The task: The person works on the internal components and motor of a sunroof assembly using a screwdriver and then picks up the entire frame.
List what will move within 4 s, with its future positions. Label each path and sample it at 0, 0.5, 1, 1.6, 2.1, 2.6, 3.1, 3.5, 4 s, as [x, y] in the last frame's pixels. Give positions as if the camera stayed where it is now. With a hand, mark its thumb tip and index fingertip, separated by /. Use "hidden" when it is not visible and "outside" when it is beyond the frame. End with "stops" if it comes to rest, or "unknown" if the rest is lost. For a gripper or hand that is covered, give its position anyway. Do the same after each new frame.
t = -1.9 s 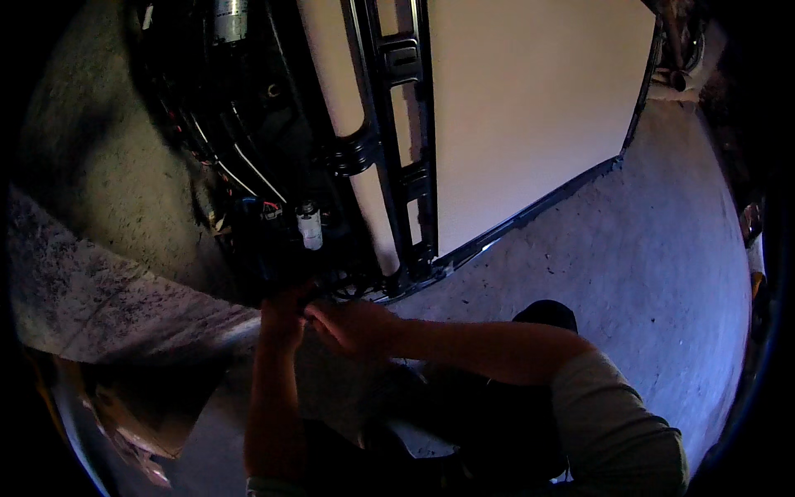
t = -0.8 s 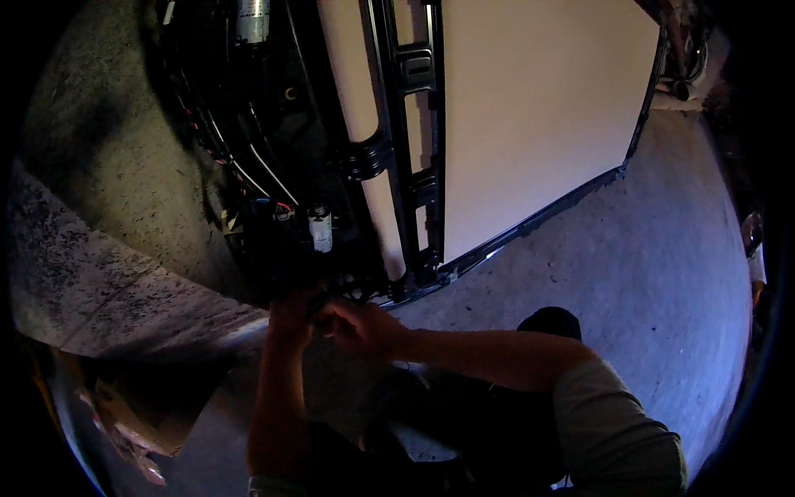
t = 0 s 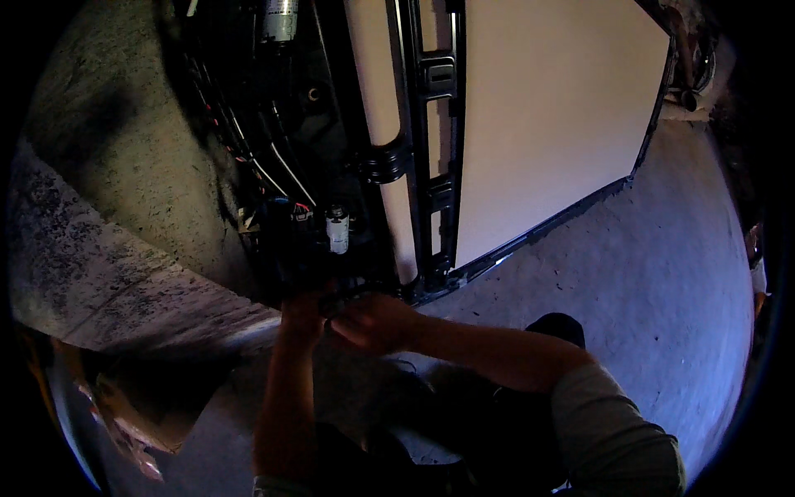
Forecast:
thin metal screwdriver (L-shaped key): [329, 318] hidden hidden [330, 315] [331, 320] [334, 321] [337, 322] [339, 323] [366, 325]
left hand: [329, 285]/[331, 288] [336, 308]/[328, 287] [329, 299]/[328, 284] [331, 290]/[331, 289] [335, 290]/[337, 282] [334, 293]/[335, 287] [337, 299]/[334, 285] [337, 288]/[340, 291] [334, 314]/[334, 310]
right hand: [339, 337]/[339, 325] [338, 327]/[325, 317] [341, 332]/[325, 320] [350, 334]/[339, 323] [342, 334]/[338, 316] [347, 332]/[333, 308] [348, 330]/[338, 305] [354, 348]/[342, 333] [373, 370]/[370, 355]

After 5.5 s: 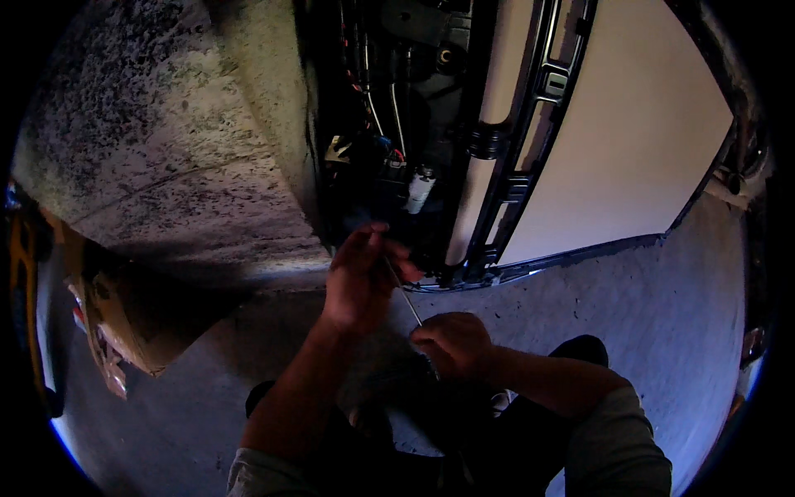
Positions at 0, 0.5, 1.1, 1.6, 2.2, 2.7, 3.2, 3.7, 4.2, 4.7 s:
thin metal screwdriver (L-shaped key): [406, 298] [393, 296] [388, 286] [388, 282] [381, 282] [393, 260] [396, 260] [398, 258] [391, 265] [387, 254]
left hand: [371, 238]/[389, 229] [355, 232]/[376, 227] [348, 230]/[360, 224] [357, 228]/[370, 220] [371, 229]/[380, 228] [385, 229]/[394, 222] [376, 215]/[389, 214] [377, 212]/[391, 211] [372, 215]/[384, 208] [373, 222]/[379, 215]
right hand: [416, 346]/[416, 337] [403, 331]/[395, 320] [400, 335]/[395, 320] [399, 333]/[392, 321] [381, 315]/[376, 307] [389, 293]/[382, 290] [394, 287]/[386, 288] [395, 284]/[386, 285] [391, 277]/[374, 273] [386, 284]/[382, 274]

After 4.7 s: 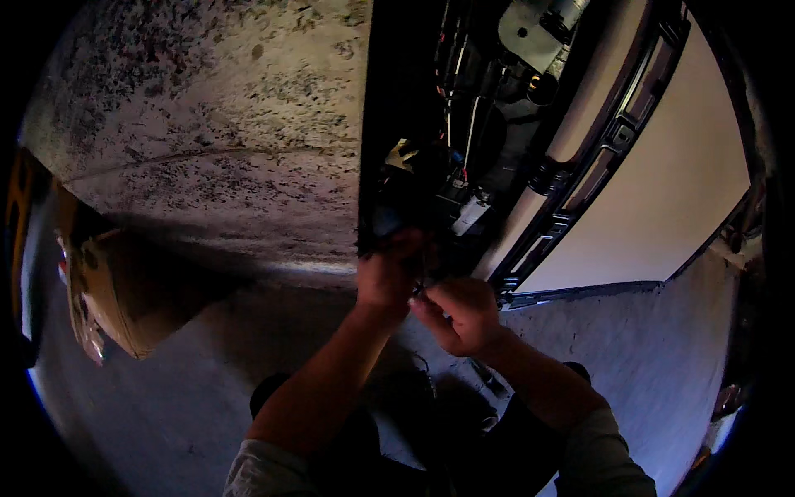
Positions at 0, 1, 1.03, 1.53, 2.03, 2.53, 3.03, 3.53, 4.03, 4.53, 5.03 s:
left hand: [410, 235]/[418, 229] [406, 229]/[413, 230] [405, 228]/[412, 228] [405, 229]/[412, 230] [408, 230]/[416, 231] [404, 229]/[412, 230] [394, 236]/[407, 229] [406, 238]/[409, 229] [413, 238]/[418, 231] [410, 237]/[415, 230] [407, 232]/[414, 230]
right hand: [422, 307]/[419, 295] [421, 302]/[410, 280] [420, 302]/[412, 282] [422, 308]/[404, 279] [423, 299]/[424, 283] [413, 300]/[416, 283] [426, 292]/[414, 250] [417, 311]/[416, 288] [420, 310]/[417, 293] [422, 307]/[416, 289] [425, 318]/[411, 298]

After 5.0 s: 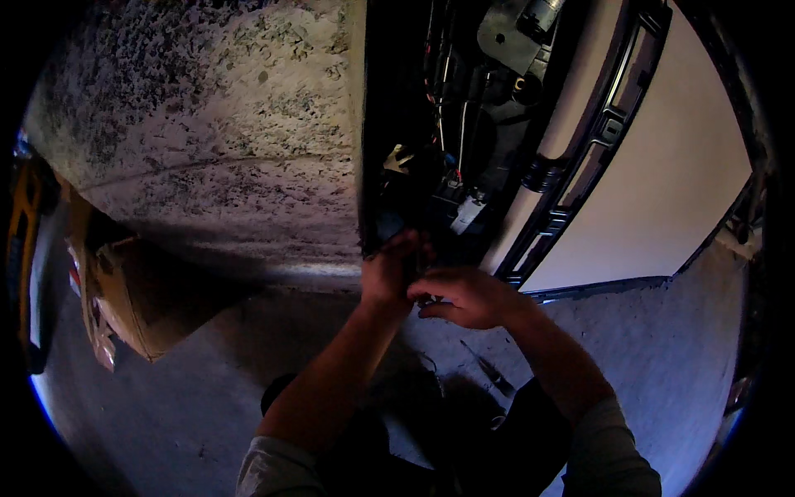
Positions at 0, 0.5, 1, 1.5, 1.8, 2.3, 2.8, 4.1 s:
right hand: [426, 315]/[413, 296] [420, 313]/[420, 291] [414, 302]/[423, 284] [432, 288]/[411, 306] [432, 289]/[410, 300] [425, 317]/[410, 296] [411, 297]/[428, 276] [426, 309]/[416, 284]

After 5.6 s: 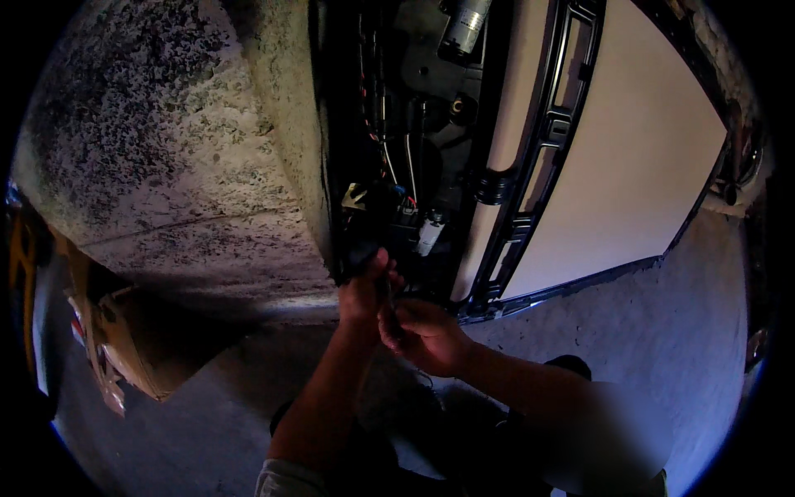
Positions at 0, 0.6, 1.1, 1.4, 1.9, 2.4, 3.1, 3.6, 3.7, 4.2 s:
right hand: [404, 310]/[385, 316] [393, 329]/[389, 312] [389, 326]/[402, 306] [386, 322]/[399, 310] [393, 318]/[379, 319] [399, 332]/[386, 318] [395, 324]/[397, 304] [392, 323]/[404, 311] [391, 317]/[402, 315] [397, 320]/[388, 305]

